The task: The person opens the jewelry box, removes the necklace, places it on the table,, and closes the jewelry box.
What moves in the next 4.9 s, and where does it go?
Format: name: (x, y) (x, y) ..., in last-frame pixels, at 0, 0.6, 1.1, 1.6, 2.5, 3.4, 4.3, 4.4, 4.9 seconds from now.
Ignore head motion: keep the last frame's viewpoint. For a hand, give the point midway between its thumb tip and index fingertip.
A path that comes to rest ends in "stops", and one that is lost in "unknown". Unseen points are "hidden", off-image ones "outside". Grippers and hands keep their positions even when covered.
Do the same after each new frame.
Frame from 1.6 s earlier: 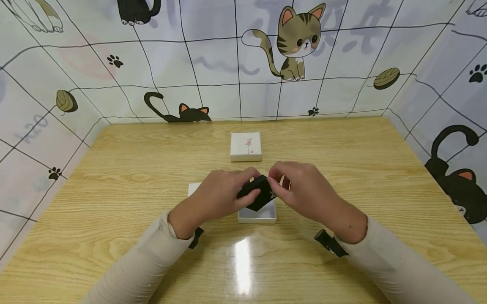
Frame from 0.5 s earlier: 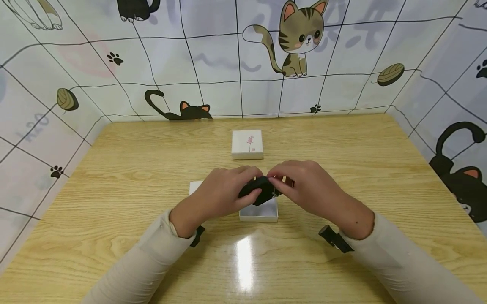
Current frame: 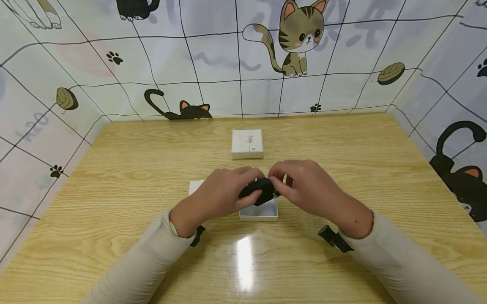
black foam jewelry insert: (259, 190) (260, 191) (260, 190) (258, 185) (256, 174) stops
thin silver pendant necklace: (275, 192) (276, 192) (276, 192) (277, 187) (274, 174) stops
left hand: (265, 187) (265, 188) (264, 187) (259, 182) (253, 169) stops
right hand: (275, 181) (275, 180) (276, 179) (278, 179) (278, 171) stops

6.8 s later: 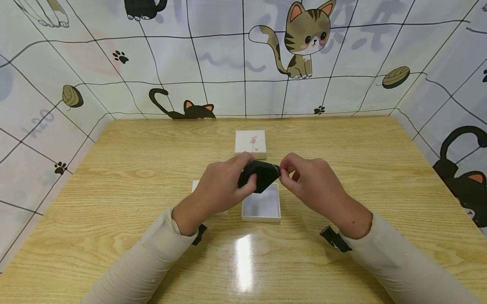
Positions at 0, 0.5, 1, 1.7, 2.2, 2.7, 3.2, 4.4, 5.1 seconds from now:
black foam jewelry insert: (259, 176) (260, 177) (260, 178) (259, 190) (260, 191) (259, 189) (259, 191) stops
thin silver pendant necklace: (279, 173) (278, 173) (277, 175) (275, 185) (277, 187) (277, 187) (277, 190) (280, 189) (281, 188)
left hand: (257, 171) (258, 174) (261, 176) (260, 188) (261, 188) (260, 187) (261, 189) stops
right hand: (287, 173) (287, 171) (288, 170) (286, 176) (285, 179) (283, 182) (283, 188) (286, 184) (287, 188)

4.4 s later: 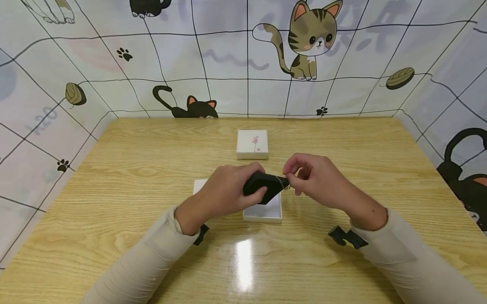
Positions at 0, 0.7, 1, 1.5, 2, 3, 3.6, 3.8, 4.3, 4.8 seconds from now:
thin silver pendant necklace: (284, 183) (285, 181) (285, 183) (287, 183) (291, 176) (295, 174) (297, 171) (295, 169) (298, 179) (312, 181)
right hand: (290, 178) (291, 182) (288, 182) (288, 182) (290, 177) (294, 170) (297, 167) (298, 167) (307, 170) (320, 166)

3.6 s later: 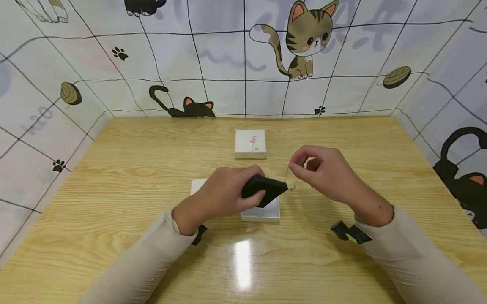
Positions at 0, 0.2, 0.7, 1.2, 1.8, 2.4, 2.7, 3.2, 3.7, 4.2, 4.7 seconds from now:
thin silver pendant necklace: (290, 179) (287, 177) (288, 194) (303, 201) (301, 177) (297, 170) (295, 167) (297, 162) stops
right hand: (293, 168) (295, 168) (304, 172) (317, 168) (316, 150) (308, 146) (305, 147) (307, 142) (292, 162) (287, 182) (284, 183)

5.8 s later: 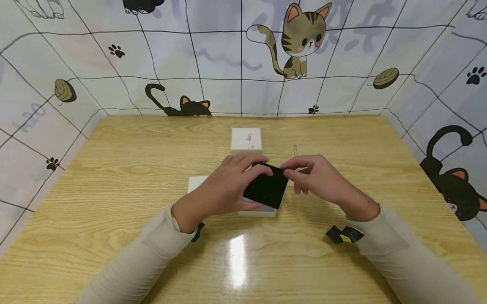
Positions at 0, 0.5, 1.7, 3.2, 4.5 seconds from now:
black foam jewelry insert: (265, 185) (262, 183) (258, 194) (258, 196) (258, 198)
left hand: (269, 190) (266, 188) (263, 199) (265, 202) (265, 204)
right hand: (285, 173) (290, 167) (280, 184) (273, 188) (273, 195)

